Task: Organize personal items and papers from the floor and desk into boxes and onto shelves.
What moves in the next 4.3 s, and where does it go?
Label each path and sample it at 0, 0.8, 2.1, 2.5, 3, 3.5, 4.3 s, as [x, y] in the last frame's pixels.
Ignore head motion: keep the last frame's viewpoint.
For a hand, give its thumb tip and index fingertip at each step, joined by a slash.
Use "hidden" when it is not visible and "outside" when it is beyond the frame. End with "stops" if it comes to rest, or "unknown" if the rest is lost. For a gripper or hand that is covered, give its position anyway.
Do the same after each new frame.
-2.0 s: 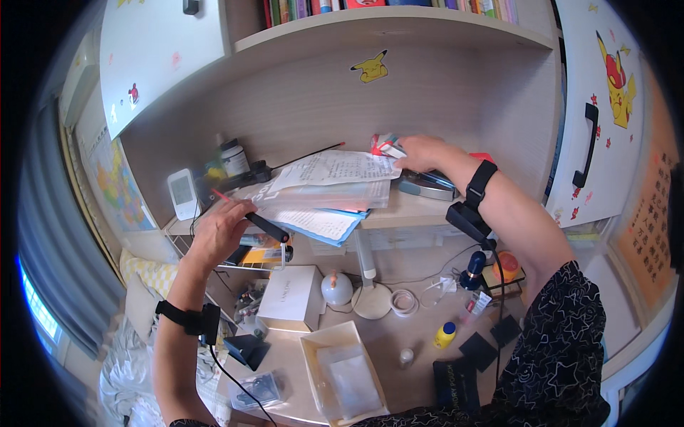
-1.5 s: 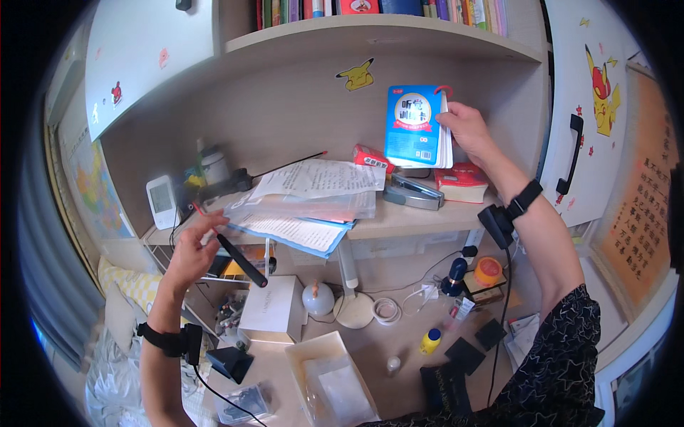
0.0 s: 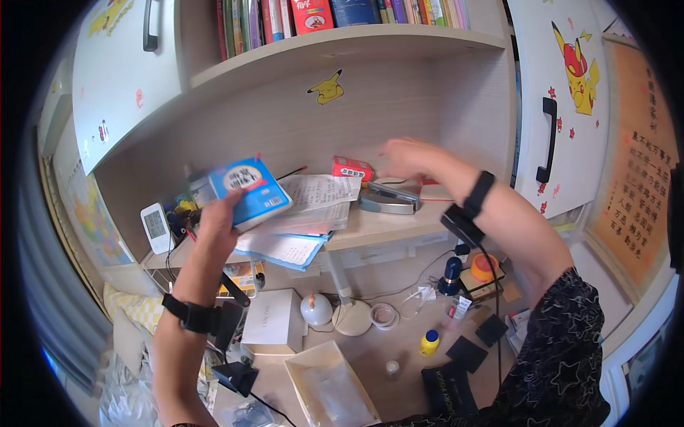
blue ring-bound flash cards: [249, 192] [267, 207] [296, 194] [289, 197] [280, 200] stops
red idiom card box: [352, 170] [348, 138] [398, 162] [358, 167] [227, 15] [253, 35] [255, 32]
left hand: [238, 187]/[243, 186] [256, 201]/[262, 208] [304, 191]/[287, 178] [331, 169]/[329, 170] outside/[200, 1] [236, 35]/[229, 22] [240, 69]/[238, 57]
right hand: [384, 175]/[386, 160] [368, 119]/[367, 128] [425, 183]/[410, 174] [379, 199]/[364, 189] [370, 269]/[358, 244] [420, 312]/[404, 295] [416, 295]/[400, 283]

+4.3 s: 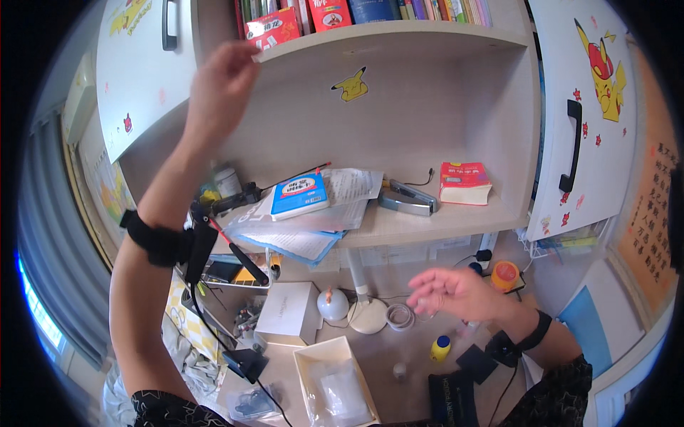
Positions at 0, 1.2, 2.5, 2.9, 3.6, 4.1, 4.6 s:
blue ring-bound flash cards: [299, 195] [335, 201] [265, 22] [264, 18] [252, 47] hidden hidden
white printed worksheet: [344, 185] [344, 185] [344, 185] [344, 185] [341, 185] [271, 177] [301, 328]
translucent plastic document envelope: [305, 219] [305, 219] [305, 213] [307, 213] [313, 221] [335, 222] [268, 230]
left hand: [257, 67]/[255, 55] [315, 216]/[310, 186] [251, 31]/[240, 30] [249, 33]/[238, 21] [310, 217]/[312, 202] [194, 207]/[206, 208] [235, 292]/[246, 299]
right hand: [426, 300]/[412, 287] [362, 209]/[358, 199] [356, 211]/[352, 206] [357, 208]/[352, 206] [359, 205]/[361, 189] [361, 205]/[364, 191] [426, 251]/[379, 261]

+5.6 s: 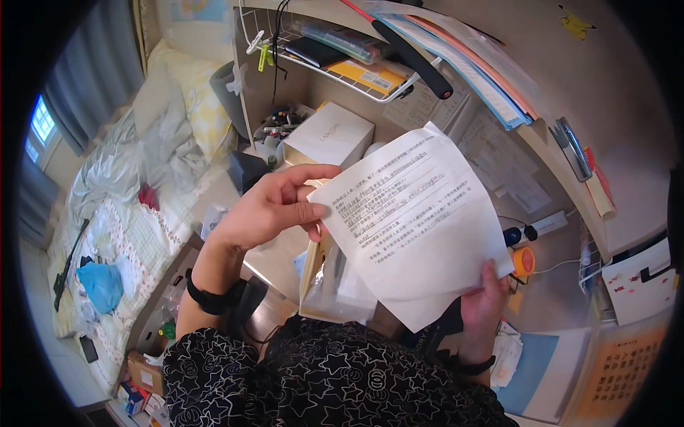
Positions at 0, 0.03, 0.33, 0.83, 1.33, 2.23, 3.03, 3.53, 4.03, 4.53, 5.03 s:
white printed worksheet: [408, 224] [407, 222] [408, 220] [402, 227] [398, 230] [380, 239] [328, 238] [258, 204] [260, 211] stops
translucent plastic document envelope: [470, 45] [470, 45] [470, 45] [470, 45] [470, 45] [470, 45] [470, 45] [470, 45] [497, 44] [604, 76] [485, 318]
stack of booklets and blue folder: [460, 62] [460, 62] [460, 62] [460, 62] [460, 62] [460, 62] [460, 62] [460, 62] [460, 62] [460, 62] [483, 66]
left hand: [327, 203]/[341, 180] [322, 210]/[337, 185] [314, 206]/[328, 178] [314, 205]/[327, 176] [311, 206]/[322, 174] [297, 175]/[304, 171] [275, 227]/[281, 218] [210, 187]/[210, 179] [252, 95]/[243, 67] [390, 30]/outside [464, 100]/[520, 68]
right hand: [487, 262]/[488, 245] [487, 264]/[488, 247] [488, 272]/[489, 251] [477, 280]/[479, 258] [472, 279]/[474, 257] [442, 310]/[437, 298] [374, 301]/[355, 294] [427, 266]/[426, 251] [541, 115]/[542, 96] unknown

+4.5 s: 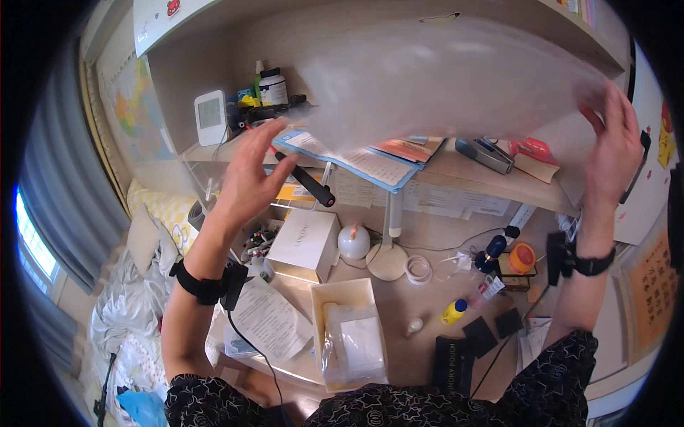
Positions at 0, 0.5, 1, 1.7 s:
translucent plastic document envelope: [449, 85] [477, 336] [464, 343] [421, 348]
stack of booklets and blue folder: [363, 153] [377, 136] [396, 129] [408, 124]
left hand: [289, 157]/[282, 122] [373, 175]/[403, 120] [380, 161]/[409, 136] [401, 137]/[434, 136]
right hand: [614, 97]/[605, 80] [569, 320]/[564, 316] [497, 376]/[496, 369] [421, 396]/[419, 394]

